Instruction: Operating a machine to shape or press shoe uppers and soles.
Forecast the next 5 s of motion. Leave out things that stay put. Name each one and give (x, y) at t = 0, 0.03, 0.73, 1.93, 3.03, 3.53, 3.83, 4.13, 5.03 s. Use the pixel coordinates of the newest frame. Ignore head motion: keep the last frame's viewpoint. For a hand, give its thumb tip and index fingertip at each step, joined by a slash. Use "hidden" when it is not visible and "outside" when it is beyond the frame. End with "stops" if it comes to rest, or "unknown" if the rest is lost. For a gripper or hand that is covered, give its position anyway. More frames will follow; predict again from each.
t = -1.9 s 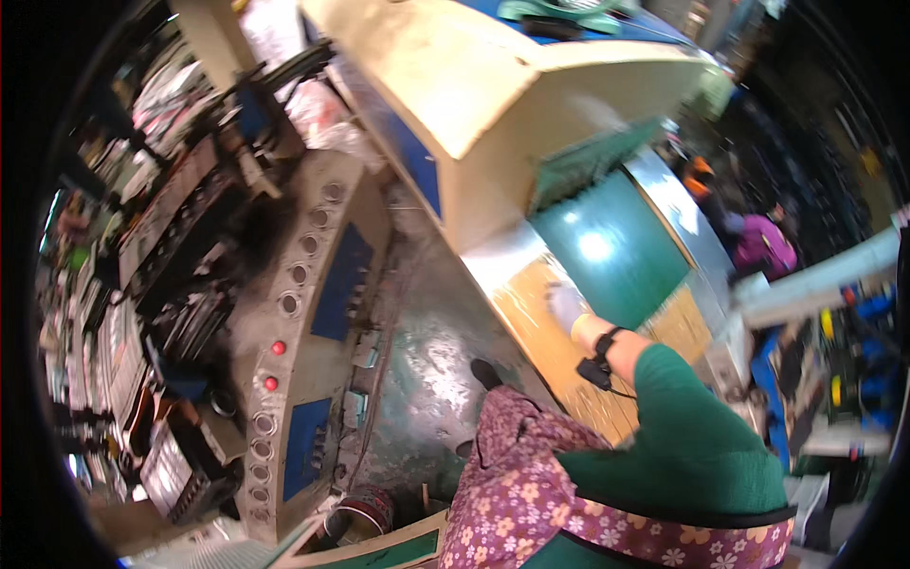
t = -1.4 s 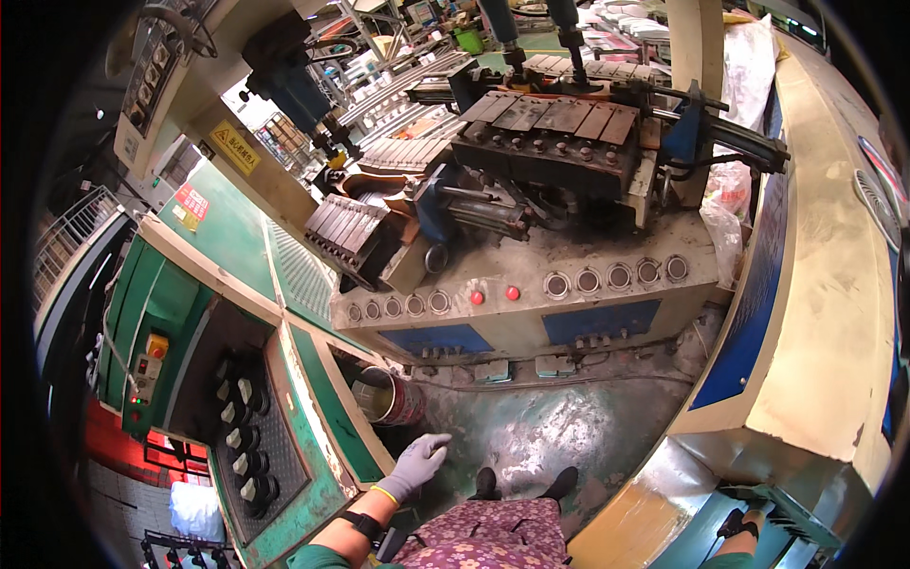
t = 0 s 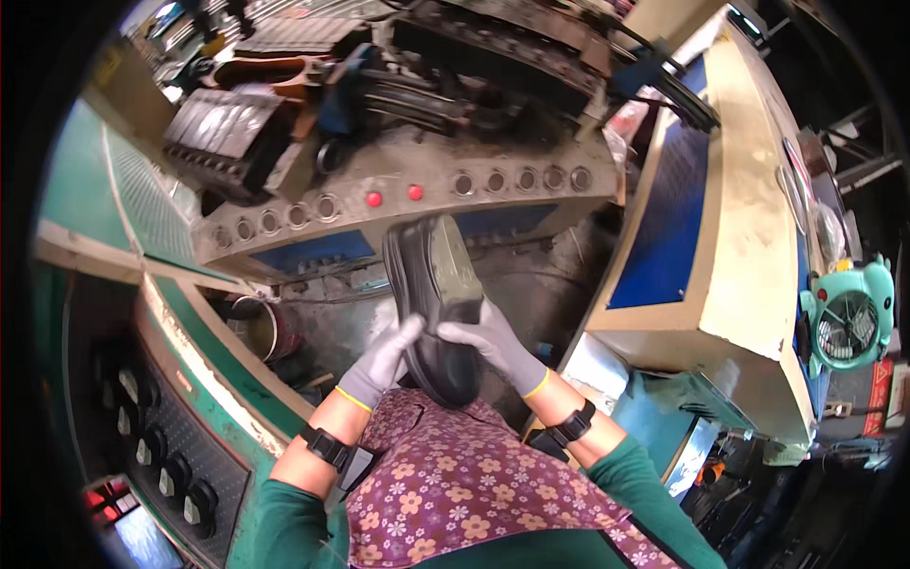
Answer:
black shoe on green last: (434, 306) (419, 297) (251, 274) (240, 52) (241, 44) stops
left hand: (421, 322)/(432, 308) (404, 316)/(417, 302) (246, 252)/(315, 256) (206, 395)/(193, 394) (193, 384)/(178, 383) (199, 377)/(179, 376) (197, 373)/(175, 372) (199, 374)/(181, 372) (356, 378)/(351, 376)
right hand: (449, 335)/(454, 295) (432, 328)/(437, 285) (323, 228)/(279, 207) (253, 49)/(275, 39) (239, 106)/(251, 88) (463, 277)/(491, 290) (491, 304)/(510, 316) (484, 284)/(499, 297) (541, 48)/(550, 25)

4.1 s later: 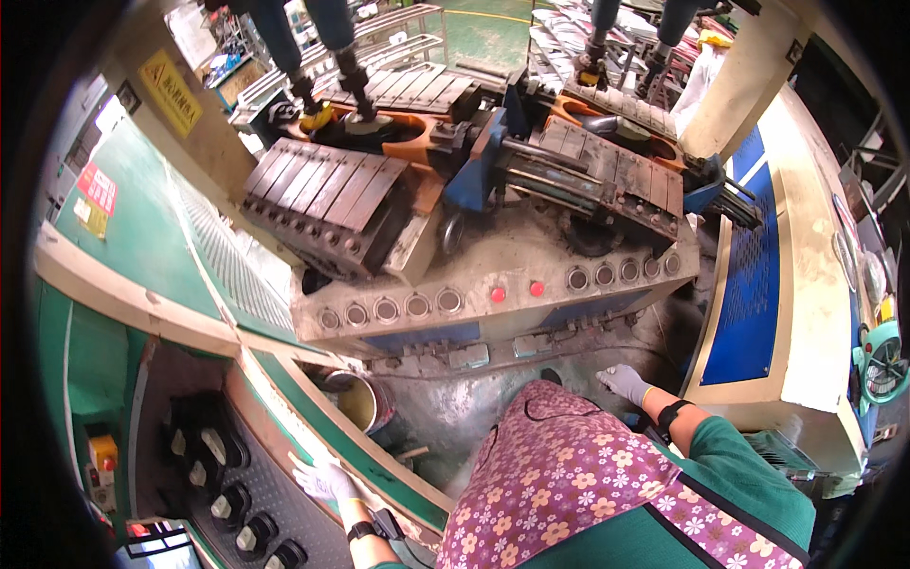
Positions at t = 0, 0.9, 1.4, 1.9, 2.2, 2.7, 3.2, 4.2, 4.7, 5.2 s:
black shoe on green last: (620, 131) (620, 131) (603, 123) (672, 116) (517, 308) outside (304, 568) outside stops
left hand: (313, 457)/(290, 454) (480, 462)/(472, 460) (522, 483)/(518, 484) (513, 288)/(483, 270) (533, 339)/(500, 280) outside outside (594, 445)/(591, 429) (542, 454)/(528, 447) (576, 423)/(564, 415)
right hand: (596, 378)/(605, 387) (625, 153)/(629, 129) (614, 151)/(614, 127) (683, 151)/(687, 122) (576, 322)/(563, 250) (455, 524)/(419, 492) (519, 479)/(507, 446) (715, 455)/(713, 458) (722, 432)/(717, 432) (731, 489)/(724, 476)

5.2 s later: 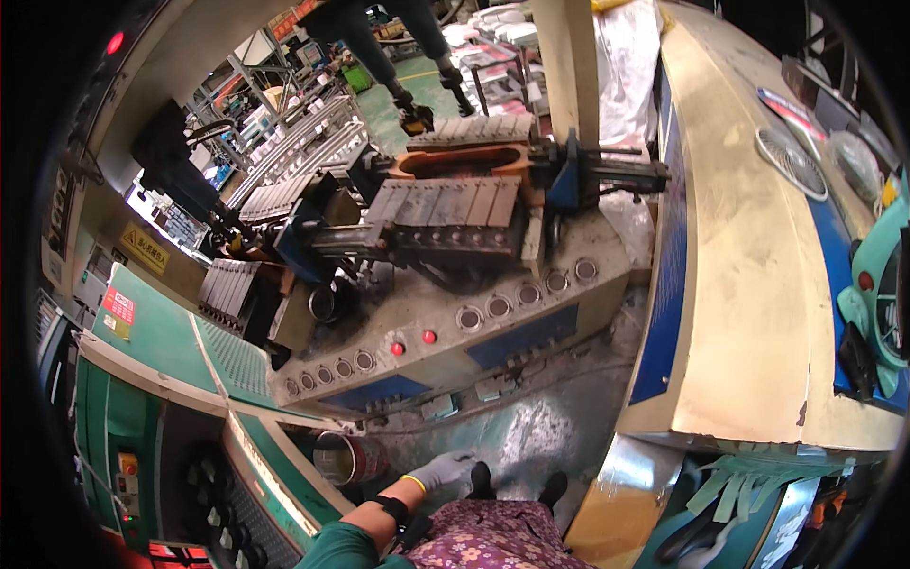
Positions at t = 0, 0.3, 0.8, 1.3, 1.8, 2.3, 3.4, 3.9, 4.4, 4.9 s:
black shoe on green last: (692, 538) (583, 504) (342, 408) (416, 225) (460, 149) (456, 172) (427, 154) (427, 154) (427, 154) hidden
left hand: (474, 464)/(473, 455) (506, 450)/(515, 470) (342, 396)/(374, 374) (391, 232)/(390, 212) (418, 363)/(426, 362) (418, 483)/(425, 485) (300, 497)/(289, 496) (310, 503)/(292, 497) (315, 503)/(285, 495) (283, 464)/(257, 464)
right hand: (722, 527)/(719, 509) (605, 517)/(594, 489) (346, 409)/(334, 350) (421, 265)/(444, 229) (474, 139)/(482, 126) (486, 173)/(479, 152) (457, 320)/(468, 317) (586, 460)/(598, 460) (498, 419)/(509, 420) (276, 335)/(278, 331)

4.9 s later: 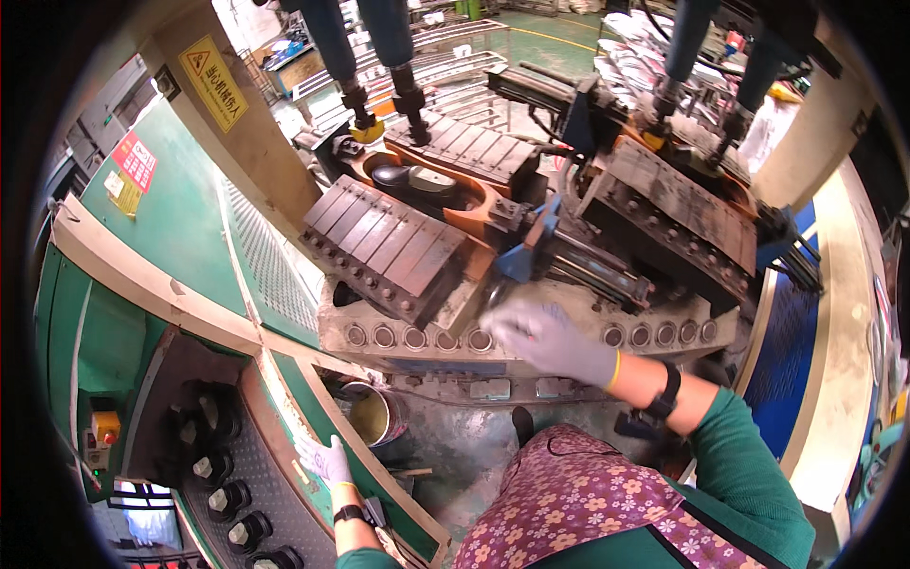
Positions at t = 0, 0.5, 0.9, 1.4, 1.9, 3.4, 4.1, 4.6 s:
black shoe on green last: (422, 184) (408, 186) (416, 179) (405, 249) (290, 507) (260, 508) (246, 486) (255, 483)
left hand: (334, 441)/(296, 435) (330, 438)/(291, 433) (331, 436)/(292, 431) (314, 421)/(294, 419) (263, 505)/(277, 482) (316, 460)/(288, 456) (269, 485)/(250, 484) (272, 484)/(262, 473)
right hand: (498, 332)/(489, 322) (436, 208)/(448, 186) (429, 181)/(440, 188) (469, 245)/(456, 243) (365, 536)/(353, 506) outside (621, 564)/(620, 558) outside

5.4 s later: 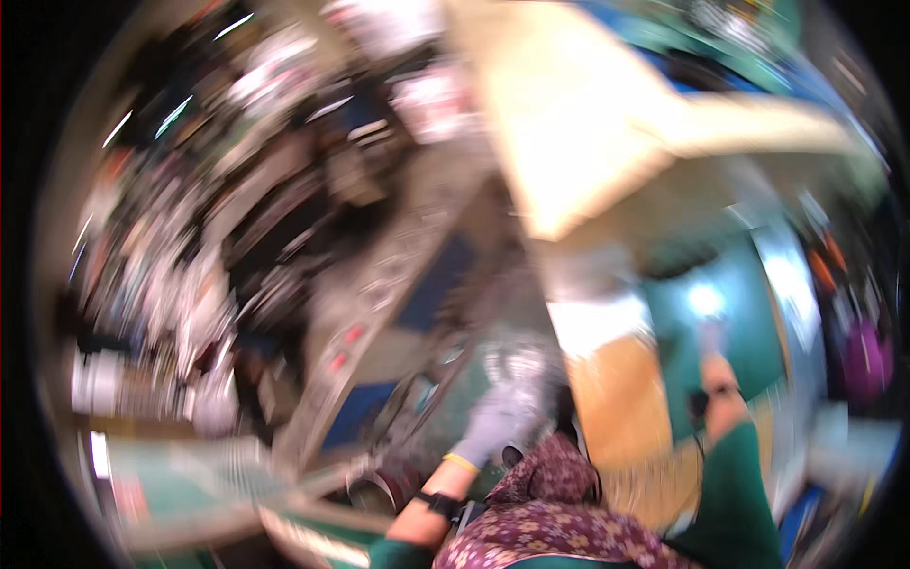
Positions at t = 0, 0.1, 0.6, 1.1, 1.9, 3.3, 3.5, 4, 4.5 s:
black shoe on green last: hidden hidden hidden (693, 299) (346, 476) (191, 366) (192, 361) (200, 365) (197, 369)
left hand: (522, 408)/(518, 389) (542, 419)/(540, 402) (452, 472)/(445, 468) (483, 412)/(475, 404) (383, 473)/(411, 451) (314, 536)/(304, 537) stops
right hand: (695, 327)/(699, 317) (728, 300)/(731, 288) (717, 286)/(717, 273) (699, 286)/(703, 262) (434, 474)/(422, 440) (199, 353)/(202, 347) (202, 354)/(201, 344) (220, 350)/(208, 340) (216, 355)/(206, 342)

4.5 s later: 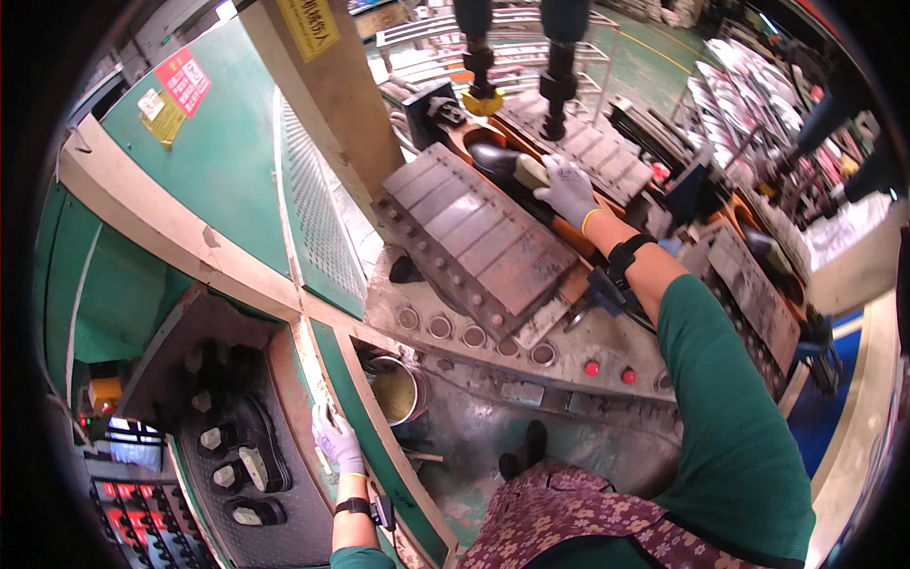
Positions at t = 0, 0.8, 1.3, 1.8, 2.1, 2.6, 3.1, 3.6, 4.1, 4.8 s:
black shoe on green last: (771, 260) (771, 260) (771, 260) (771, 260) (771, 260) (758, 241) (784, 249) (754, 443) (341, 557) (255, 510)
black shoe on green last: (512, 171) (521, 148) (526, 134) (526, 134) (526, 134) (526, 134) (526, 134) (526, 134) hidden hidden
left hand: (334, 415)/(320, 402) (343, 406)/(330, 392) (357, 417)/(335, 402) (476, 461)/(470, 453) (493, 519)/(489, 516) (502, 546)/(498, 545) (503, 494)/(492, 486) (710, 493)/(690, 419) (300, 549)/(313, 526) (263, 531)/(243, 521)
right hand: (535, 190)/(544, 162) (639, 481)/(642, 502) (648, 475)/(644, 492) (786, 296)/(793, 282) (760, 266)/(773, 240) (749, 269)/(760, 243) (781, 264)/(793, 235) (750, 435)/(783, 384) outside/(464, 546) outside/(587, 556)

